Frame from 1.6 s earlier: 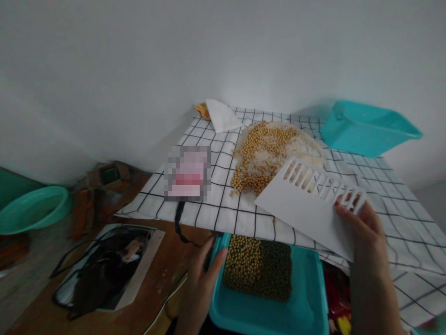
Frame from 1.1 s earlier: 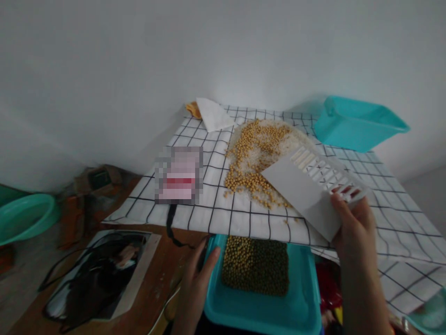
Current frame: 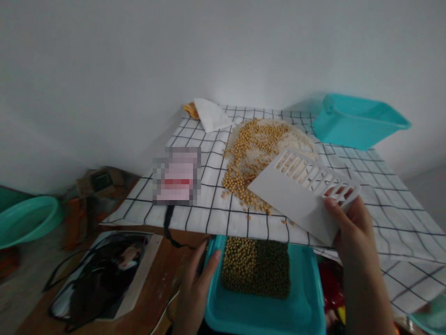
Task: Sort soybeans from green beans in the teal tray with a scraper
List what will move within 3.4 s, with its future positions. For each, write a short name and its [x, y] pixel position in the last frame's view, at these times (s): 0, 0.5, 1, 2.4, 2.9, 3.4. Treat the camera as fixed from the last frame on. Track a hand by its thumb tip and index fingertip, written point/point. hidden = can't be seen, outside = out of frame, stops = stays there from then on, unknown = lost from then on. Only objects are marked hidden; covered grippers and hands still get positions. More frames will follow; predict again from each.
white slotted plastic scraper: [305, 194] [303, 192] [343, 207] [339, 228] [337, 236] [333, 231]
left hand: [212, 250]/[209, 241] [211, 251]/[209, 243] [215, 253]/[211, 242] [216, 252]/[212, 239] [215, 258]/[212, 241] [214, 253]/[211, 238]
right hand: [324, 198]/[326, 194] [325, 200]/[328, 196] [367, 215]/[379, 218] [361, 231]/[370, 231] [361, 240]/[367, 240] [360, 234]/[366, 234]

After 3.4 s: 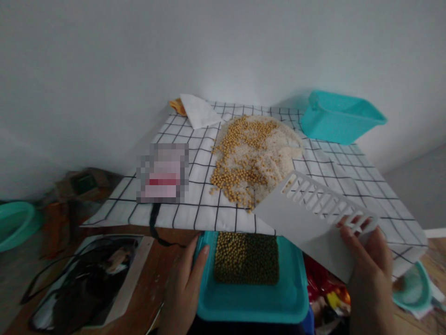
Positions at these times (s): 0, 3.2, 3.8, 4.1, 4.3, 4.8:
white slotted plastic scraper: [317, 222] [314, 219] [317, 213] [340, 225] [328, 237] [310, 217]
left hand: [204, 250]/[201, 236] [186, 258]/[188, 260] [206, 243]/[193, 237] [207, 243]/[198, 237] [207, 244]/[199, 238] [205, 246]/[198, 241]
right hand: [340, 224]/[346, 224] [338, 221]/[341, 221] [343, 217]/[346, 218] [365, 229]/[374, 232] [354, 236]/[363, 237] [335, 221]/[339, 220]

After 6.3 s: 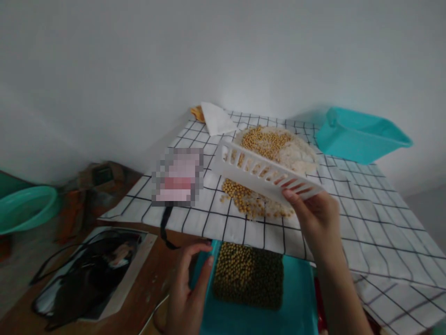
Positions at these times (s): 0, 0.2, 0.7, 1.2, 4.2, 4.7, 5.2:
white slotted plastic scraper: [266, 175] [257, 193] [295, 204] [311, 209] [343, 261] [343, 246] [302, 236]
left hand: [211, 255]/[208, 251] [209, 256]/[205, 250] [210, 251]/[205, 243] [211, 255]/[213, 244] [224, 268]/[244, 269] [213, 265]/[230, 269] [215, 268]/[230, 273]
right hand: [282, 190]/[277, 188] [275, 202]/[263, 200] [308, 212]/[302, 208] [330, 226]/[328, 221] [372, 284]/[371, 283] [364, 265]/[373, 276] [324, 260]/[319, 257]

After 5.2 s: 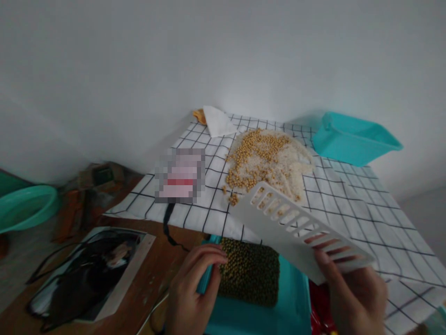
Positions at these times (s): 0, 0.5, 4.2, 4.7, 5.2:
white slotted plastic scraper: [296, 230] [239, 210] hidden hidden [337, 256]
left hand: [214, 260]/[229, 266] [213, 261]/[227, 266] [232, 243]/[243, 249] [225, 248]/[235, 249] [214, 252]/[202, 260]
right hand: [316, 251]/[311, 249] [256, 230]/[247, 231] unknown

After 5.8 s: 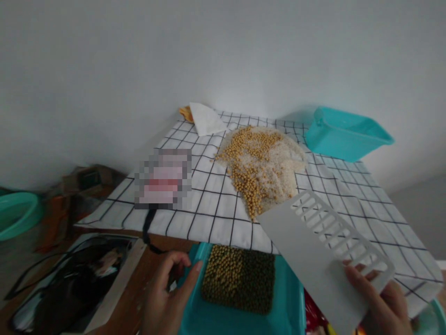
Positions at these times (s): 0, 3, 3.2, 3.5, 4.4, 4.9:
white slotted plastic scraper: [324, 256] [326, 260] [323, 252] [314, 229] [330, 260] [324, 270]
left hand: [199, 262]/[186, 271] [199, 260]/[189, 265] [197, 259]/[188, 265] [197, 260]/[188, 265] [197, 260]/[188, 265] [198, 262]/[185, 261]

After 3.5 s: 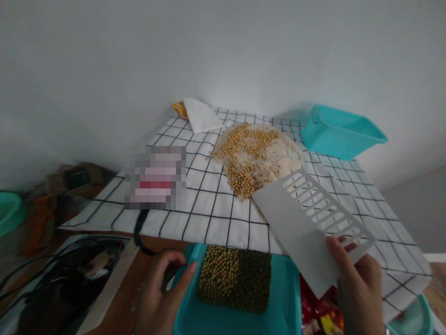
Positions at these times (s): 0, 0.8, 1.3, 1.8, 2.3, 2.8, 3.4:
white slotted plastic scraper: [312, 226] [327, 256] [320, 265] [319, 253] [317, 241] [312, 235] [314, 235]
left hand: [193, 259]/[184, 265] [193, 260]/[183, 265] [194, 261]/[181, 261] [194, 259]/[181, 253] stops
right hand: [329, 235]/[331, 256] [347, 264]/[354, 277] [341, 273]/[346, 280] unknown

